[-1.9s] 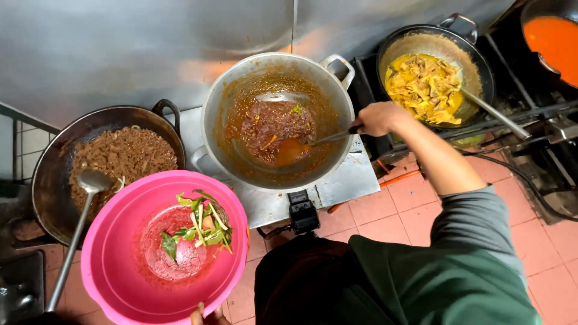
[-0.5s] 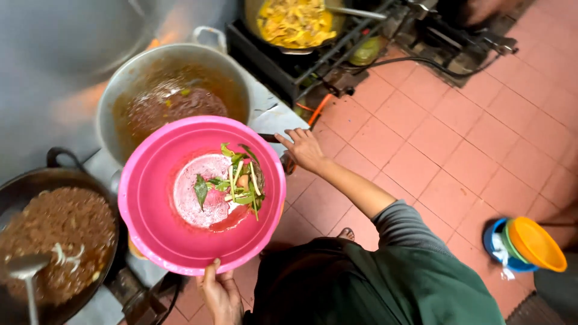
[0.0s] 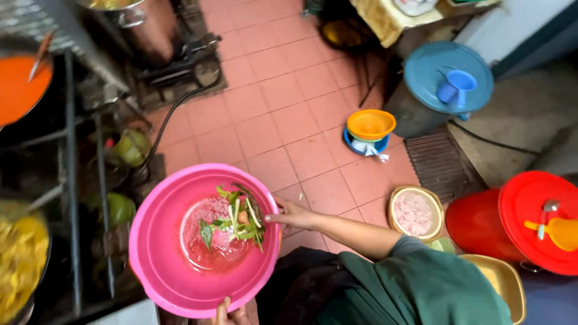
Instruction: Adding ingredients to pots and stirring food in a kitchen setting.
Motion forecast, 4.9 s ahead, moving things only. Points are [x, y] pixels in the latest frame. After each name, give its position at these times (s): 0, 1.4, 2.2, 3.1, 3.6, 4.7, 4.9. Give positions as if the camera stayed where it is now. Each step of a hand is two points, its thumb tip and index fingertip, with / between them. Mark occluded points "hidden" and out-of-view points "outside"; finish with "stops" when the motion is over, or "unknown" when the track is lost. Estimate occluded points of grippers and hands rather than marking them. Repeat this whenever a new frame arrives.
pink plastic basin: [206, 240] outside outside outside outside outside outside
left hand: [231, 291]/[220, 294] outside/[285, 6] outside outside outside outside outside
right hand: [268, 219]/[263, 198] outside outside outside outside outside outside

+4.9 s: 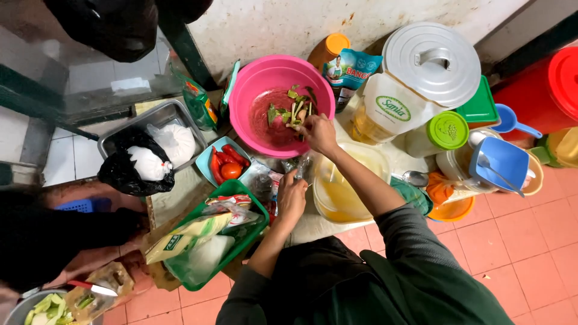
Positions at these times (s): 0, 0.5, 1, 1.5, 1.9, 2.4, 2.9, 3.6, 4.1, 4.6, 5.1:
rectangular metal tray: hidden [51, 297] [51, 297] [51, 297] outside outside [345, 290] [562, 286] outside outside outside
red plastic spatula: hidden hidden outside outside outside outside [390, 306] outside outside outside outside
left hand: [304, 189]/[304, 186] [322, 210]/[323, 208] [279, 254]/[287, 261] outside outside outside outside [511, 282]/[505, 250] outside outside outside
right hand: [297, 129]/[306, 128] [333, 145]/[341, 155] [323, 197]/[324, 196] [234, 311]/[232, 307] [250, 318]/[251, 316] outside outside outside outside outside outside

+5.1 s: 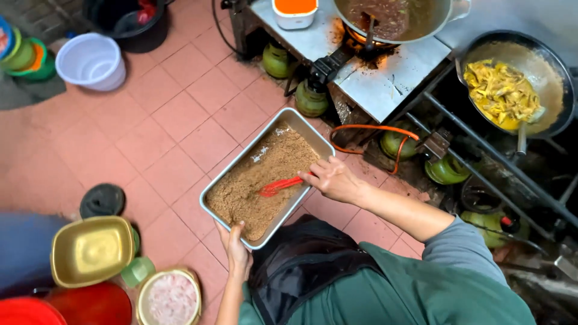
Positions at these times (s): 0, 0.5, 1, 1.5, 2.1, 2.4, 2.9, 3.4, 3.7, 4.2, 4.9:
rectangular metal tray: [267, 178] [277, 84] [300, 3] outside outside outside outside outside outside outside outside
red plastic spatula: [284, 184] outside outside outside outside outside outside outside outside outside outside
left hand: [244, 225]/[219, 203] [249, 116]/[236, 101] [265, 24]/[256, 22] outside outside outside outside outside outside outside outside
right hand: [316, 180]/[300, 172] [340, 77]/[331, 57] [337, 15]/outside outside outside [410, 9]/[416, 2] [411, 34]/[418, 25] outside outside outside outside

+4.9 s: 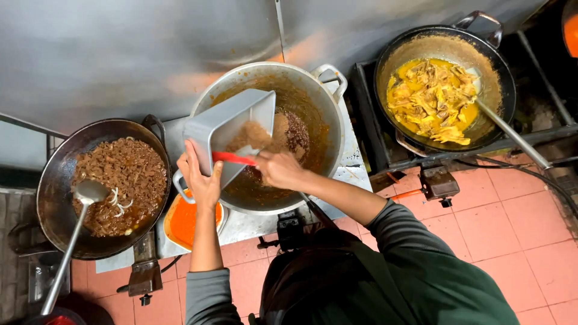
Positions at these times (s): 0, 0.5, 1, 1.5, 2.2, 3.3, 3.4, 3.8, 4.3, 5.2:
metal spatula with black handle: [312, 206] [312, 206] [312, 206] [312, 206] [312, 206] [312, 206] [312, 206] [312, 206] [312, 206] [274, 185]
rectangular metal tray: [230, 134] [224, 139] [227, 141] [218, 138] [234, 126] [254, 119] [252, 119] [248, 122] [223, 134] [152, 198]
red plastic spatula: [234, 159] [226, 152] [199, 152] [239, 141] [267, 113] hidden hidden hidden [247, 156] [186, 256]
left hand: [224, 163]/[187, 141] [203, 163]/[167, 149] [192, 169]/[169, 158] [197, 166]/[164, 155] [232, 162]/[195, 141] [238, 159]/[235, 128] [239, 159]/[236, 131] [235, 163]/[229, 136] [213, 183]/[182, 185] [185, 255]/[173, 240]
right hand: [263, 170]/[247, 157] [268, 160]/[247, 147] [250, 160]/[230, 143] [264, 155]/[251, 142] [293, 120]/[282, 110] [281, 123]/[280, 122] [281, 122]/[280, 121] [285, 130]/[283, 126] [278, 163]/[264, 153] [324, 200]/[318, 179]

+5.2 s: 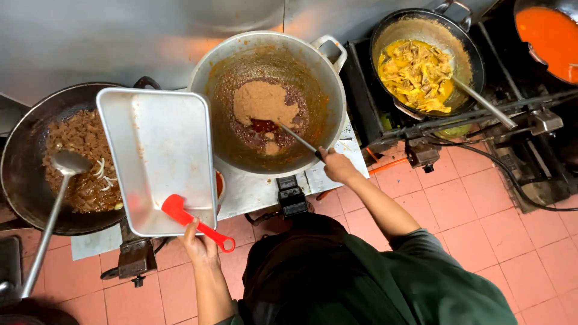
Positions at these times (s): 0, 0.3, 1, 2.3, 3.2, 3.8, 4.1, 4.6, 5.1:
metal spatula with black handle: [298, 138] [296, 126] [326, 107] [301, 110] [297, 118] [327, 96] [298, 74] [319, 42] [324, 59]
rectangular metal tray: [158, 162] [146, 175] [147, 172] [151, 185] [149, 185] [145, 185] [147, 186] [151, 196] [152, 213]
red plastic spatula: [197, 223] [187, 235] [189, 231] [203, 238] [197, 241] [191, 242] [206, 232] [219, 234] [228, 245]
left hand: [197, 220]/[181, 208] [187, 232]/[171, 215] [188, 228]/[177, 212] [202, 235]/[186, 223] [196, 238]/[187, 228] [189, 238]/[181, 231] [205, 230]/[187, 221] [219, 231]/[205, 225] [227, 243]/[218, 240]
right hand: [329, 166]/[322, 146] [332, 157]/[330, 140] [365, 117]/[369, 115] [323, 122]/[328, 117] [317, 131]/[326, 128] [354, 92]/[366, 99] [328, 71]/[334, 75] [328, 25]/[328, 21] [337, 31]/[338, 26]

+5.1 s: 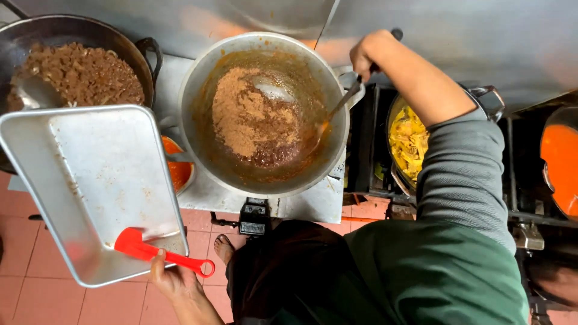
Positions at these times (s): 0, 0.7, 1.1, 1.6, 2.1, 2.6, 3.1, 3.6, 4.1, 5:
metal spatula with black handle: [341, 103] [288, 153] [311, 157] [297, 156] [309, 222] hidden hidden hidden hidden hidden
rectangular metal tray: [95, 193] [89, 171] [100, 176] [121, 171] [248, 188] outside outside outside outside outside
red plastic spatula: [163, 254] [142, 243] [137, 250] [129, 246] [205, 249] outside outside outside outside outside
left hand: [162, 253]/[155, 245] [142, 242]/[130, 227] [137, 249]/[121, 227] [130, 244]/[120, 227] [209, 251]/[200, 224] outside/[358, 319] outside outside outside outside
right hand: [364, 82]/[368, 76] [312, 168]/[314, 164] [326, 176]/[318, 186] [316, 180]/[321, 175] [290, 247]/[293, 234] outside outside outside outside outside

